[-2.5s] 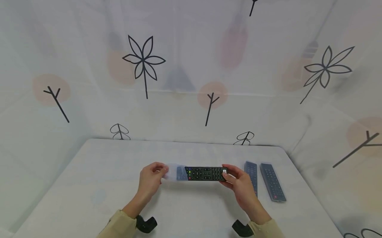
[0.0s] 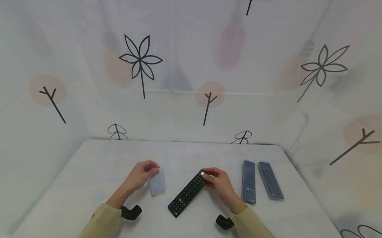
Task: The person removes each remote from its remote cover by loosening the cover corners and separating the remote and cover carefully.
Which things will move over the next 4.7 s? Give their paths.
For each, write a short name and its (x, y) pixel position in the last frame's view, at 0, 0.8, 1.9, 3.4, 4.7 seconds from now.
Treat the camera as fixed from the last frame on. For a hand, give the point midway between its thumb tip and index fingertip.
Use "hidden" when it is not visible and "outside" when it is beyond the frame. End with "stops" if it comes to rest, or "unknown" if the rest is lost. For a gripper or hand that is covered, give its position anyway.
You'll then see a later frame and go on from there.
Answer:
black remote control: (188, 193) (179, 188) (171, 187) stops
right hand: (208, 174) (192, 171) (182, 170) (211, 163) (260, 178)

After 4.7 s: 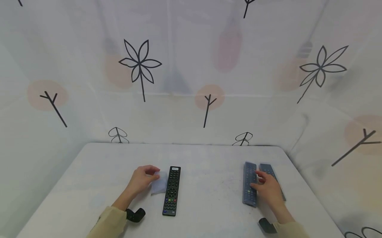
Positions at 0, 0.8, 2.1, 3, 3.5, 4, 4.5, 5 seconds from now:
black remote control: (249, 184) (248, 183) (242, 180) (218, 190) (209, 189) (200, 194) stops
translucent silicone remote cover: (249, 185) (248, 184) (242, 181) (218, 191) (210, 190) (201, 196) stops
left hand: (164, 175) (164, 174) (165, 174) (165, 170) (179, 169) (188, 171) (191, 171) (189, 175)
right hand: (261, 180) (260, 179) (253, 178) (226, 186) (217, 183) (209, 188) (204, 190) (202, 191)

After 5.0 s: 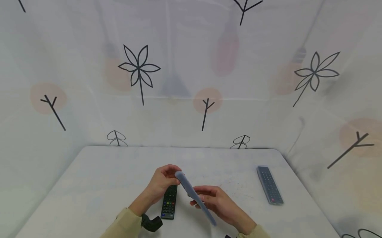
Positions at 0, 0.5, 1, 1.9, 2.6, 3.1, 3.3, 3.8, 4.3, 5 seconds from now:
left hand: (187, 177) (188, 177) (191, 177) (196, 180) (200, 180) (203, 178) stops
right hand: (199, 193) (203, 184) (203, 177) (200, 180) (203, 179) (206, 176) (206, 176) (207, 176) (208, 174) (209, 171)

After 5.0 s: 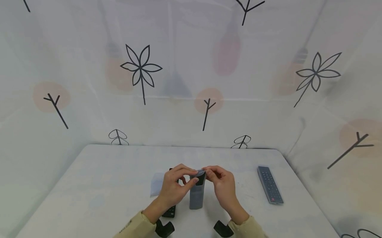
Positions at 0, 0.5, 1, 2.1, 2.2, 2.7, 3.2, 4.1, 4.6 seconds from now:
left hand: (203, 177) (203, 178) (203, 180) (203, 178) (203, 178) (202, 178) (200, 177) (198, 172) (199, 170)
right hand: (209, 170) (209, 170) (205, 172) (205, 177) stops

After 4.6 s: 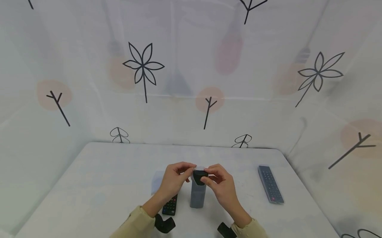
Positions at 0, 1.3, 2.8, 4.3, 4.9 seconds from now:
left hand: (200, 168) (200, 175) (198, 179) (197, 186) (197, 188)
right hand: (208, 175) (212, 173) (211, 180) (210, 185) (210, 187)

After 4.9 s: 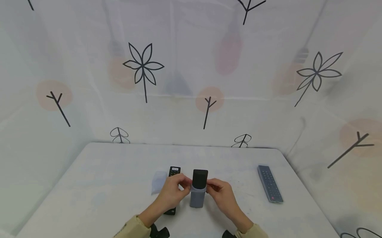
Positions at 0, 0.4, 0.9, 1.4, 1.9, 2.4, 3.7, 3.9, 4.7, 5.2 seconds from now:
left hand: (196, 187) (196, 189) (196, 191) (196, 194) (195, 196) (195, 199) stops
right hand: (209, 186) (209, 188) (209, 188) (209, 192) (208, 195) (208, 198) (208, 201) (208, 200) (209, 192) (213, 175)

